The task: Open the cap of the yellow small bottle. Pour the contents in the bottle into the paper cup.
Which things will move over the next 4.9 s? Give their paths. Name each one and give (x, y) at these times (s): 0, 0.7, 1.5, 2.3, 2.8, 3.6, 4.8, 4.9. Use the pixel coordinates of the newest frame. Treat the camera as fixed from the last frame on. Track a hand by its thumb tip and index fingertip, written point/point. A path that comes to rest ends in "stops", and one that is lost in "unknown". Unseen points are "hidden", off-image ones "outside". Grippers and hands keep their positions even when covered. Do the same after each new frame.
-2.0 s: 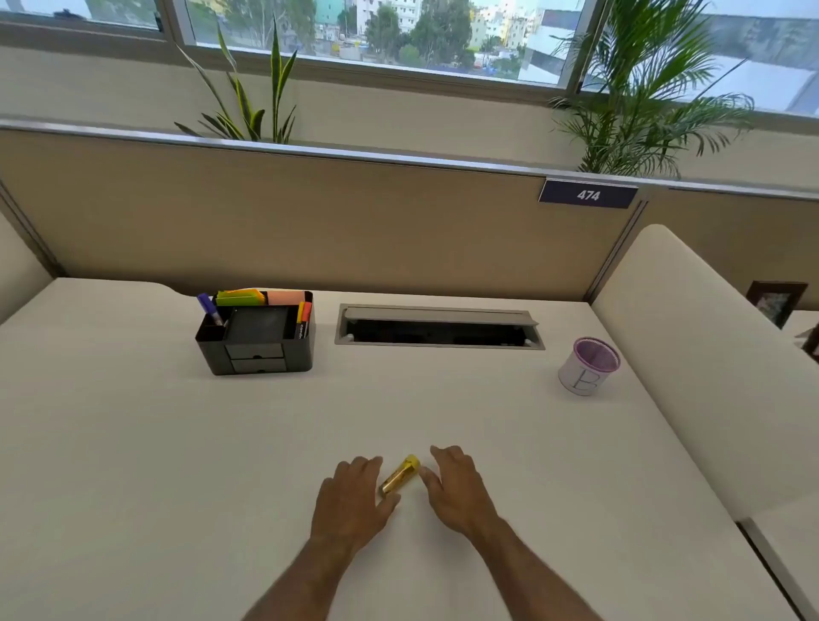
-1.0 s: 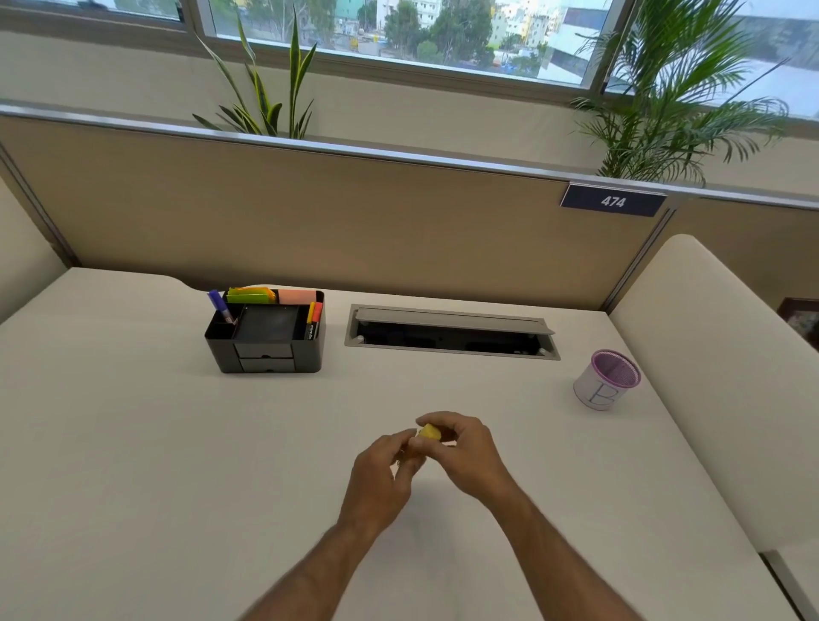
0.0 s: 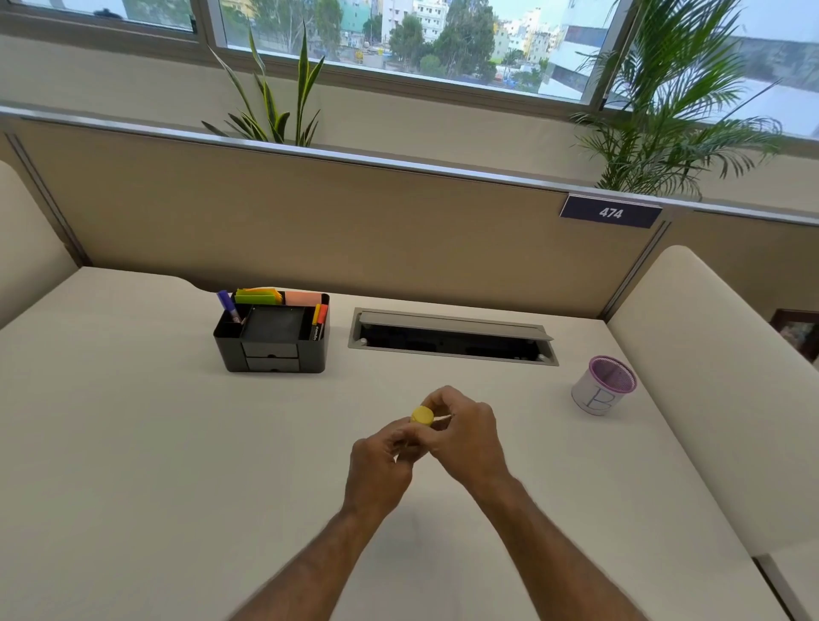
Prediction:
small translucent yellow bottle: (409, 442) (384, 425) (383, 435) (504, 390) (626, 365) (622, 368) (626, 359) (627, 361)
yellow bottle cap: (421, 416) (435, 448) (415, 496) hidden hidden hidden hidden hidden
left hand: (421, 445)/(431, 427) (397, 441)/(386, 416) (402, 449)/(395, 428) (505, 421)/(489, 389) (534, 424)/(513, 382) (534, 432)/(515, 389) stops
right hand: (406, 417)/(421, 407) (416, 460)/(429, 439) (399, 503)/(416, 468) (496, 395)/(508, 384) (615, 370)/(623, 358) (612, 369)/(621, 364) (621, 358)/(656, 335) (618, 361)/(636, 349)

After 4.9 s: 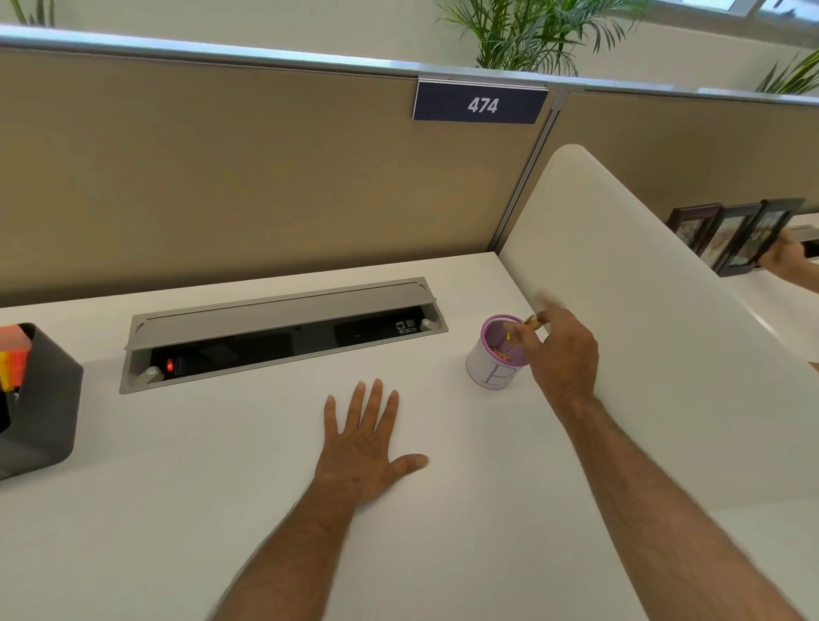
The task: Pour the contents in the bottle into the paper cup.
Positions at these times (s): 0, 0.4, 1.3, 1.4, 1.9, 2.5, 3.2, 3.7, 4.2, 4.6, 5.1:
small translucent yellow bottle: (526, 327) (519, 331) (518, 325) (519, 324) (520, 322) (515, 321) (513, 323) (516, 329) (518, 318) (478, 306) (335, 359)
left hand: (423, 454)/(392, 389) (424, 455)/(391, 389) (423, 454)/(391, 388) (423, 453)/(391, 388) (494, 381)/(464, 336) (525, 331)/(522, 320) (526, 336)/(519, 322) (525, 342)/(516, 324) (527, 323)/(514, 309) (491, 321)/(476, 301) (319, 379)/(325, 347)
right hand: (515, 326)/(535, 305) (510, 330)/(526, 319) (518, 319)/(533, 306) (519, 318)/(538, 297) (515, 316)/(541, 299) (532, 314)/(590, 263) (516, 343)/(544, 297) (527, 333)/(579, 278) (555, 328)/(560, 300) (480, 333)/(500, 297) (350, 361)/(365, 307)

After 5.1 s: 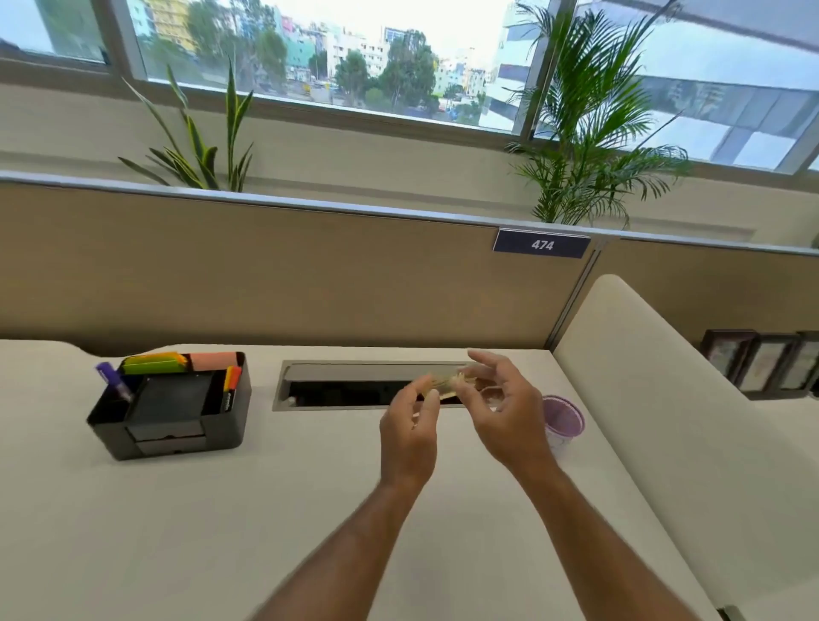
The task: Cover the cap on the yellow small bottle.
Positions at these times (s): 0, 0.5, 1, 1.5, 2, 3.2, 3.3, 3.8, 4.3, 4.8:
small translucent yellow bottle: (445, 384) (339, 467) (269, 538) (281, 553) (294, 564) (302, 570) (301, 573) (286, 570) (286, 564) (225, 513)
yellow bottle cap: hidden outside (323, 578) (315, 536) (286, 547) (303, 568) (303, 569) (298, 561) (299, 551) (231, 495)
left hand: (434, 395)/(437, 379) (355, 476)/(344, 449) (291, 549)/(273, 522) (303, 564)/(283, 533) (319, 564)/(311, 543) (314, 584)/(320, 549) (315, 584)/(318, 550) (321, 578)/(305, 543) (318, 567)/(307, 531) (234, 553)/(207, 506)
right hand: (456, 384)/(468, 355) (346, 456)/(350, 442) outside/(329, 607) (314, 539)/(315, 517) (282, 556)/(297, 543) (321, 558)/(293, 539) (314, 559)/(298, 542) (305, 561)/(304, 548) (305, 549)/(305, 540) (235, 505)/(231, 478)

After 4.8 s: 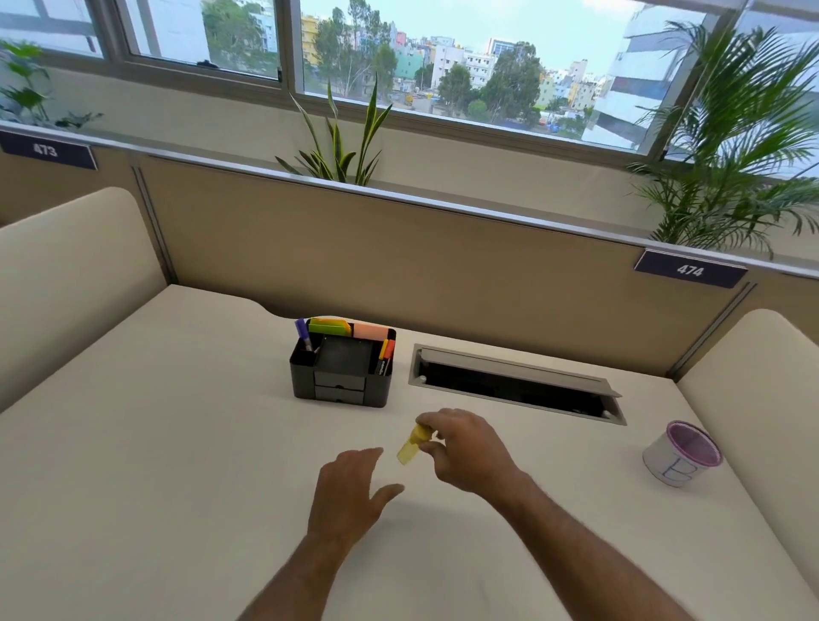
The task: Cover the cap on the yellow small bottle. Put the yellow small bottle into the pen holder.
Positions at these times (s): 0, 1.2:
small translucent yellow bottle: (409, 448) (308, 359)
yellow bottle cap: (420, 434) (305, 355)
left hand: (406, 483)/(380, 444) (349, 464)/(331, 424)
right hand: (418, 444)/(413, 422) (312, 365)/(305, 345)

